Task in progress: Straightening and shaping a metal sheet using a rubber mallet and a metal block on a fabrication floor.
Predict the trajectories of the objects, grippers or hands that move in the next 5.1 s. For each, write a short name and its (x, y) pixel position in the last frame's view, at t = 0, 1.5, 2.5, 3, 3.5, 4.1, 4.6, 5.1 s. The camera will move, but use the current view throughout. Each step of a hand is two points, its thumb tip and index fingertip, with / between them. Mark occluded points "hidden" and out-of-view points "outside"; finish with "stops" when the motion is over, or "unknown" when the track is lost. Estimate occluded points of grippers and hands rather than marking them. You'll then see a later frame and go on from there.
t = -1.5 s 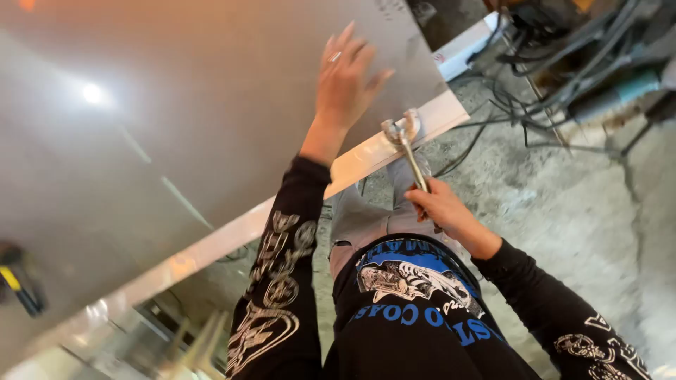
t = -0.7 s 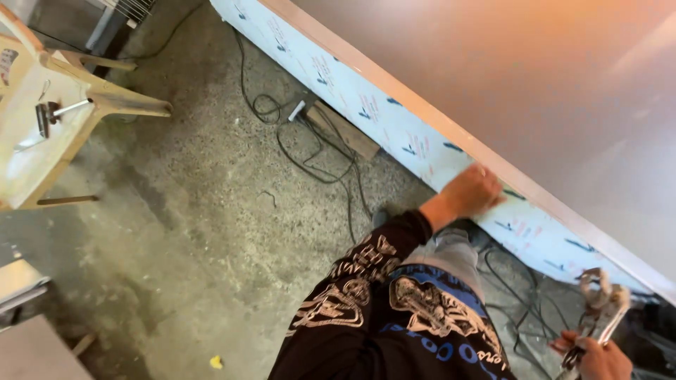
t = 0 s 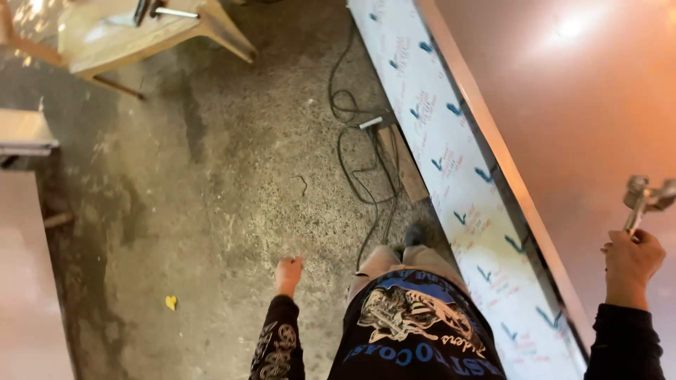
left hand: (302, 256)/(300, 268) (255, 32)/(251, 44) outside outside outside outside outside outside
right hand: (614, 235)/(616, 236) outside outside outside outside outside outside outside

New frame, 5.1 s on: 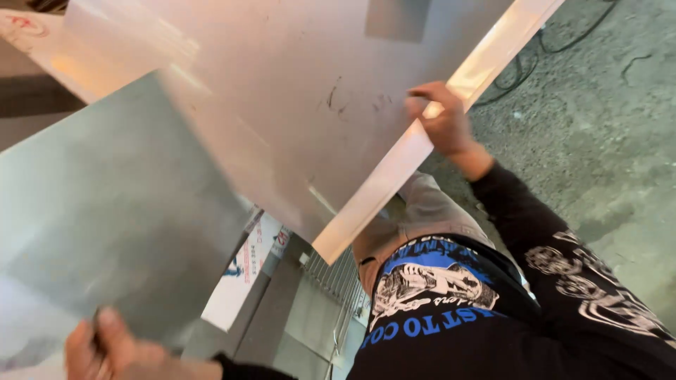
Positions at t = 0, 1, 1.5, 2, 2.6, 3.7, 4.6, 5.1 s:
rubber mallet with yellow and black handle: outside outside outside outside (526, 165) (418, 274) (371, 259) (369, 277)
rusty steel channel block: outside outside outside outside hidden hidden outside (365, 70)
small square metal plate: (116, 222) (304, 81) (312, 75) stops
left hand: (115, 321)/(104, 323) (280, 68)/(270, 47) (337, 176)/(323, 167) (280, 202)/(296, 197) (279, 215)/(292, 221) unknown
right hand: (408, 104)/(413, 93) outside outside (531, 76)/(541, 77) (509, 173)/(510, 184) (401, 300)/(398, 317) (352, 290)/(350, 302) (348, 288)/(344, 293)

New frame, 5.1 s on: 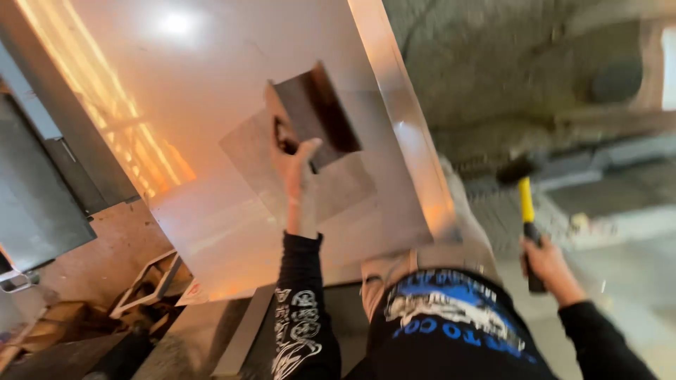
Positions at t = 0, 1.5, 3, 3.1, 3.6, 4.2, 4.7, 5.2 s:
rubber mallet with yellow and black handle: (527, 211) (488, 244) (579, 174) (586, 168) (522, 146) (461, 108) (423, 64) (464, 26)
rusty steel channel block: (314, 116) (395, 210) (379, 179) (380, 179) (364, 150) (344, 101) (327, 54) (330, 43)
left hand: (310, 138)/(276, 115) (383, 227)/(381, 215) (363, 183)/(359, 181) (364, 181)/(360, 181) (348, 150)/(342, 154) (324, 95)/(317, 101) (307, 48)/(302, 54) (304, 42)/(300, 46)
right hand: (522, 238)/(525, 245) (497, 278)/(498, 278) (554, 205)/(560, 209) (550, 195)/(554, 202) (519, 176)/(525, 179) (465, 143)/(472, 143) (450, 87)/(448, 95) (456, 68)/(464, 71)

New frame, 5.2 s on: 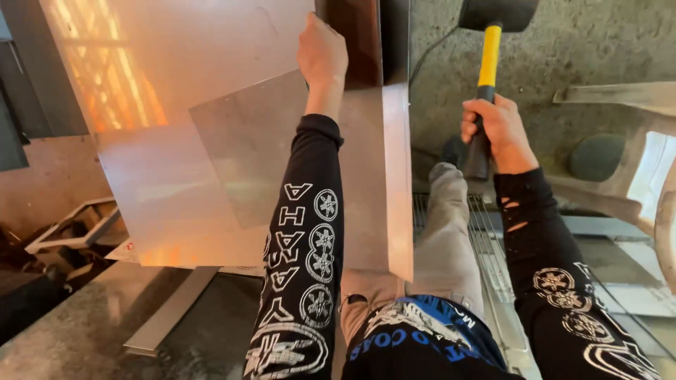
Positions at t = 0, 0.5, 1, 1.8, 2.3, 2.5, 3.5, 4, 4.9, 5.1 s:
rubber mallet with yellow and black handle: (488, 72) (490, 78) (636, 15) outside outside outside outside outside outside outside
rusty steel channel block: (352, 40) (343, 32) outside outside outside outside outside outside outside outside
left hand: (326, 31)/(320, 32) (323, 18)/(311, 25) outside outside outside outside outside outside outside outside
right hand: (468, 110)/(474, 115) (485, 122)/(485, 123) (612, 34)/(612, 50) outside outside outside outside outside outside outside

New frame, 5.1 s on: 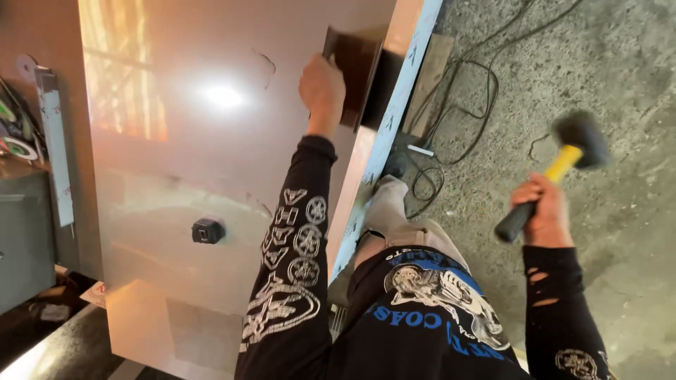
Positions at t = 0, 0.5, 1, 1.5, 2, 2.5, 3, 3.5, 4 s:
rubber mallet with yellow and black handle: (558, 171) (429, 119) (509, 61) (628, 40) outside outside outside outside outside
rusty steel channel block: (351, 76) (351, 61) outside outside outside outside outside outside outside
left hand: (332, 60)/(324, 71) (334, 39)/(327, 51) outside outside outside outside outside outside outside
right hand: (526, 175)/(535, 186) (420, 142)/(428, 150) (481, 82)/(478, 84) (590, 48)/(592, 54) outside outside outside outside outside

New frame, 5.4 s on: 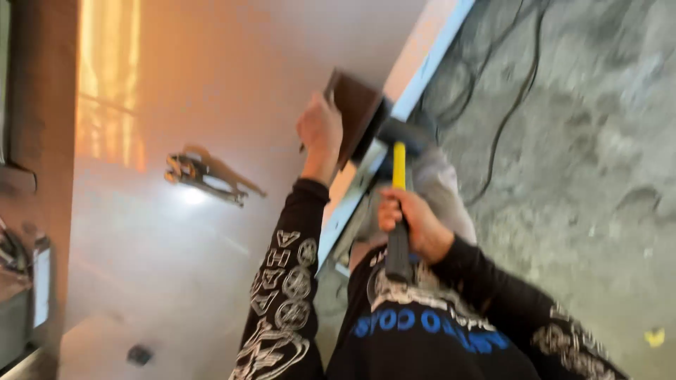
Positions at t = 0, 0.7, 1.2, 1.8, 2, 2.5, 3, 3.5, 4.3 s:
rubber mallet with yellow and black handle: (399, 182) (430, 106) (586, 112) (504, 75) (599, 72) (487, 66) (602, 154) (522, 127) (411, 211)
rusty steel channel block: (354, 114) (370, 43) outside outside outside outside (339, 71) (311, 280) outside
left hand: (331, 79)/(323, 91) (347, 14)/(336, 29) outside outside outside outside (308, 72)/(306, 79) (302, 298)/(298, 297) outside
right hand: (385, 179)/(399, 190) (403, 126)/(412, 136) (532, 104)/(537, 113) (485, 87)/(489, 95) (539, 71)/(540, 80) (462, 78)/(469, 88) (576, 158)/(583, 162) (524, 131)/(526, 133) (425, 211)/(431, 212)

